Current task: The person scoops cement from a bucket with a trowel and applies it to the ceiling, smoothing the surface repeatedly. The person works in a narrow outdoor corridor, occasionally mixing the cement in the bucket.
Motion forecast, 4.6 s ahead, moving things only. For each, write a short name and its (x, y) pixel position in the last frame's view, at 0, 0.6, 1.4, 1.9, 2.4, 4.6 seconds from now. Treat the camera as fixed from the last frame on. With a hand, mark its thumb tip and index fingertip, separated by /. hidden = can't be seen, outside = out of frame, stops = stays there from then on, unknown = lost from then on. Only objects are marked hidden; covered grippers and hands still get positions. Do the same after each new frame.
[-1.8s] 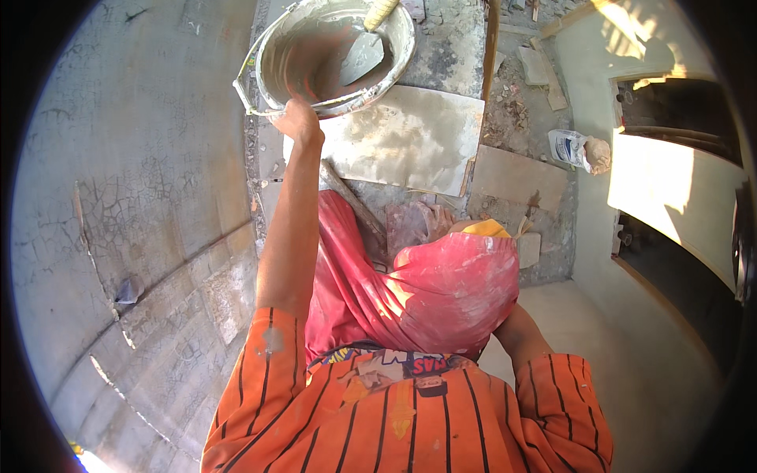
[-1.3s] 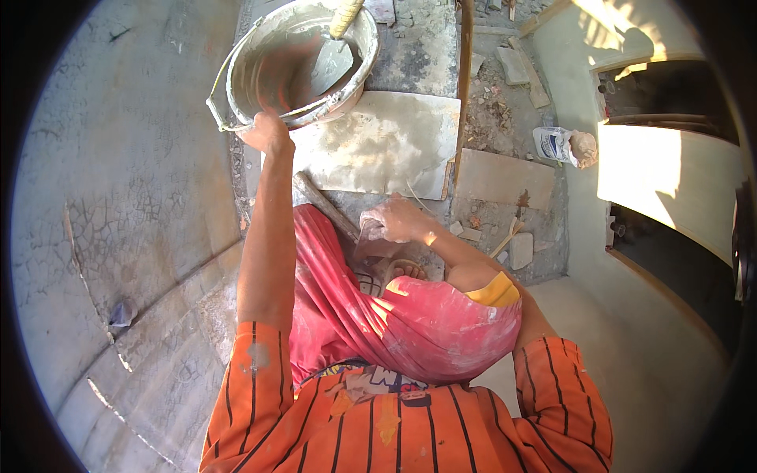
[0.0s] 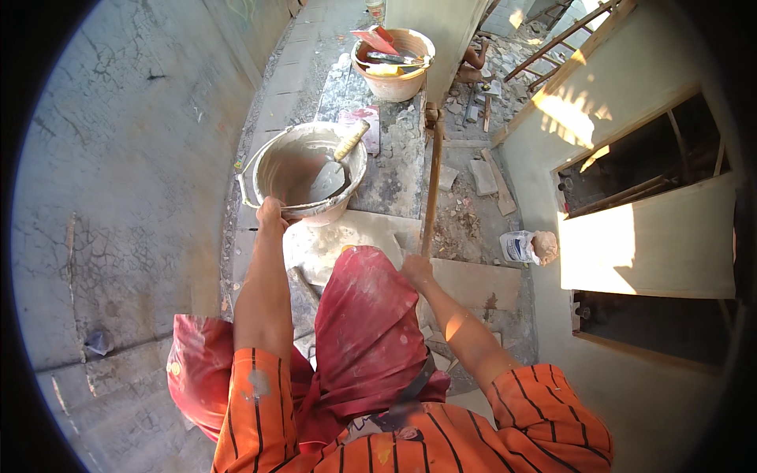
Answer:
gray cement bucket with wire handle: (310, 171) (315, 97) (267, 29) stops
flat cement-stained plastic smoothing sheet: (410, 263) (446, 257) hidden hidden hidden hidden
left hand: (272, 199)/(278, 199) (268, 141)/(270, 142) (327, 168)/(325, 177) stops
right hand: (401, 265)/(405, 259) (444, 264)/(441, 264) unknown

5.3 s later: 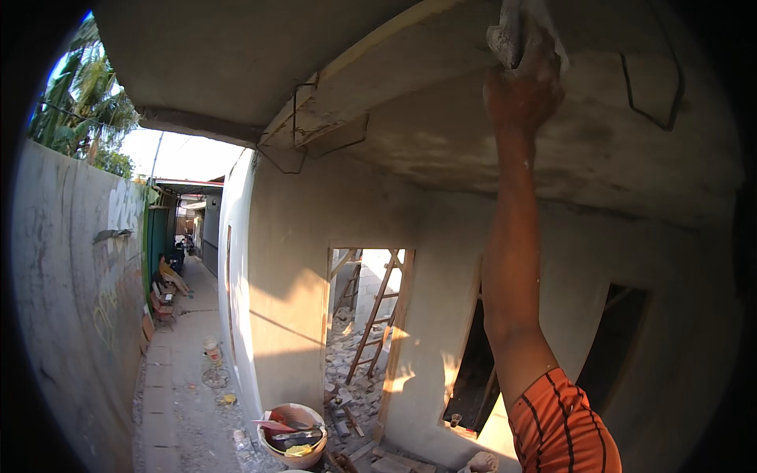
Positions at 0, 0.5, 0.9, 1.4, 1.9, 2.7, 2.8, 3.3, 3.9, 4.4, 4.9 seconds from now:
flat cement-stained plastic smoothing sheet: (526, 31) (474, 43) (455, 50) (388, 82) (522, 27) (603, 8) (587, 9) (460, 42) (366, 96) (350, 139) (340, 131)
right hand: (503, 64)/(525, 21) (445, 75)/(470, 33) (424, 74)/(450, 39) (376, 111)/(383, 81) (498, 84)/(521, 33) (588, 51)/(606, 15) (573, 53)/(592, 18) (436, 85)/(451, 38) (355, 125)/(354, 94) (355, 141)/(354, 131) (344, 134)/(342, 128)

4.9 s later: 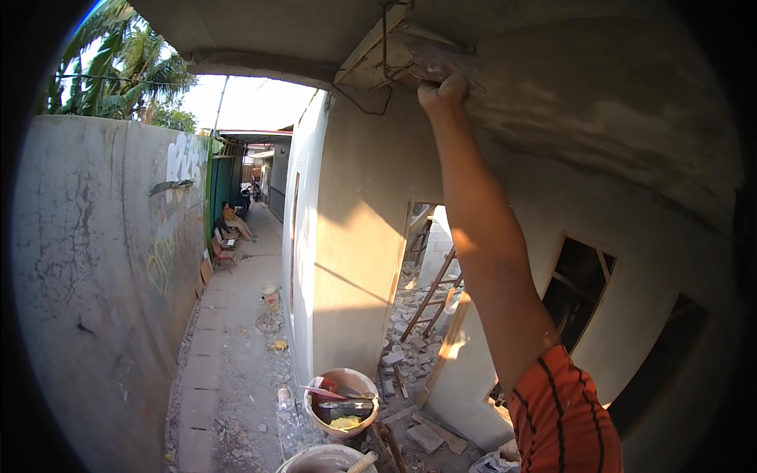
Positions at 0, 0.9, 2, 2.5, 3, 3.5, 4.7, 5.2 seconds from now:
flat cement-stained plastic smoothing sheet: (442, 64) (483, 22) (690, 75) hidden outside (512, 42) (716, 240) (705, 248)
right hand: (447, 68)/(445, 61) (497, 30)/(497, 32) (693, 90)/(691, 75) unknown

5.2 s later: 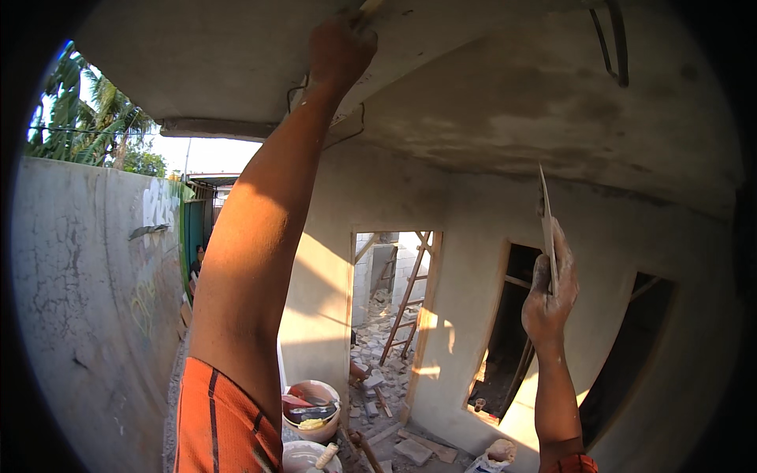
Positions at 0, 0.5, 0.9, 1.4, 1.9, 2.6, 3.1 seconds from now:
flat cement-stained plastic smoothing sheet: (548, 227) (542, 236) (532, 246) (536, 252) (500, 276) outside (288, 449)
left hand: (368, 25)/(360, 14) (364, 20)/(359, 12) (366, 17)/(360, 18) (335, 56)/(332, 47) (338, 51)/(343, 39) outside outside
right hand: (543, 261)/(554, 225) (537, 267)/(550, 235) (530, 278)/(539, 247) (531, 285)/(539, 254) (494, 308)/(502, 286) outside (303, 457)/(297, 449)

